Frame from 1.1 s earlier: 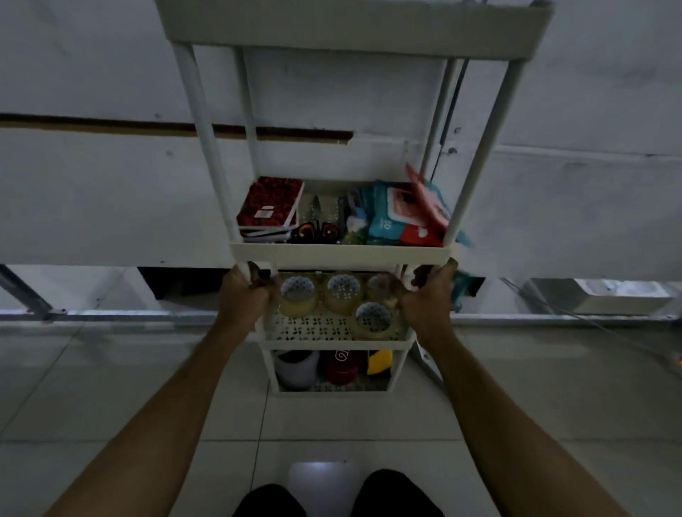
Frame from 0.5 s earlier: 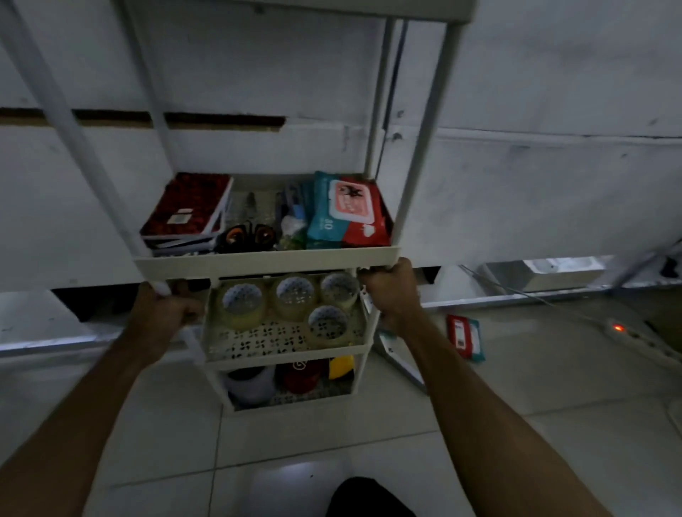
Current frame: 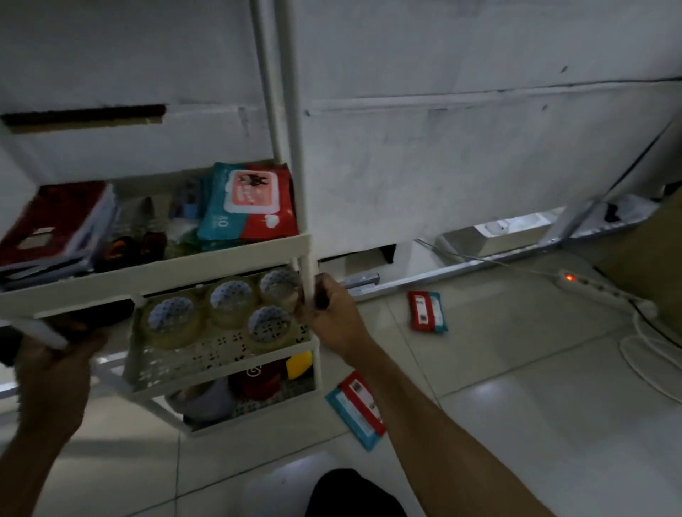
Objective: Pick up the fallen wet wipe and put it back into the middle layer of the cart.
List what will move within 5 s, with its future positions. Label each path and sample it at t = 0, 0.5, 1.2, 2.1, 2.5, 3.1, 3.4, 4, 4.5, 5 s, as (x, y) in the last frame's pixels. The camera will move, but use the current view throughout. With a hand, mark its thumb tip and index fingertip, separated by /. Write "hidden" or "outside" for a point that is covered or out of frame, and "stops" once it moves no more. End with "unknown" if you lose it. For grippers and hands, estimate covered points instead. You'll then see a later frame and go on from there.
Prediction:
white four-tier cart: (181, 279) (203, 272) (203, 272) (203, 272) (203, 272) (203, 272) (203, 272) (227, 253) stops
red and teal wet wipe pack: (427, 311) (427, 311) (424, 308) (406, 316) (419, 318) (347, 326) (234, 274) (208, 155) (236, 167) (238, 177)
red and teal wet wipe pack: (359, 409) (359, 409) (371, 407) (401, 336) (408, 332) (330, 356) (201, 329) hidden hidden hidden
right hand: (293, 309)/(302, 296) (408, 340)/(419, 325) (409, 328)/(421, 311) (415, 334)/(411, 312) (418, 305)/(401, 296) (347, 325)/(329, 330) (183, 369)/(203, 238) (150, 199)/(218, 122) (165, 173)/(212, 120) (197, 223)/(228, 168)

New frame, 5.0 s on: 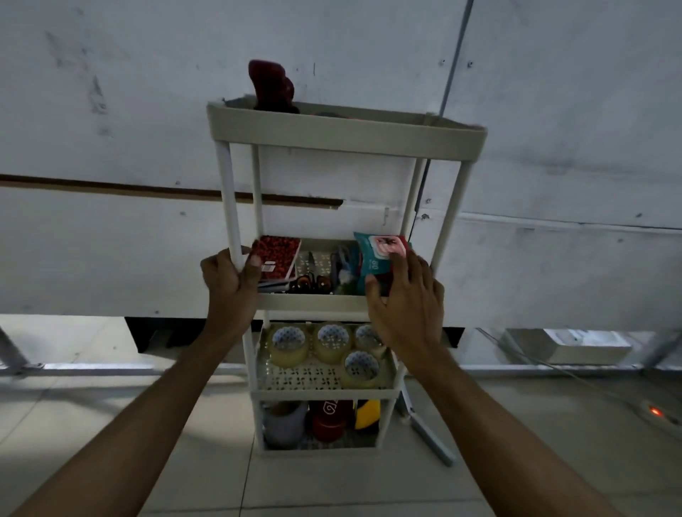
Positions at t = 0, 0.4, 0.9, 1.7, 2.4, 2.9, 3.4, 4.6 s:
white four-tier cart: (330, 302) (335, 301) (337, 297) (338, 273) (330, 260) (323, 278) (325, 288) (322, 280)
left hand: (256, 260)/(249, 257) (285, 328)/(262, 317) (272, 340)/(258, 343) (269, 347)/(256, 351) (277, 390)/(252, 364) (269, 417)/(265, 414) (272, 437)/(270, 431) (278, 443)/(268, 437)
right hand: (373, 276)/(395, 248) (375, 335)/(400, 326) (393, 338)/(397, 343) (385, 356)/(397, 356) (378, 400)/(399, 376) (374, 408)/(376, 401) (371, 422)/(373, 418) (362, 445)/(372, 431)

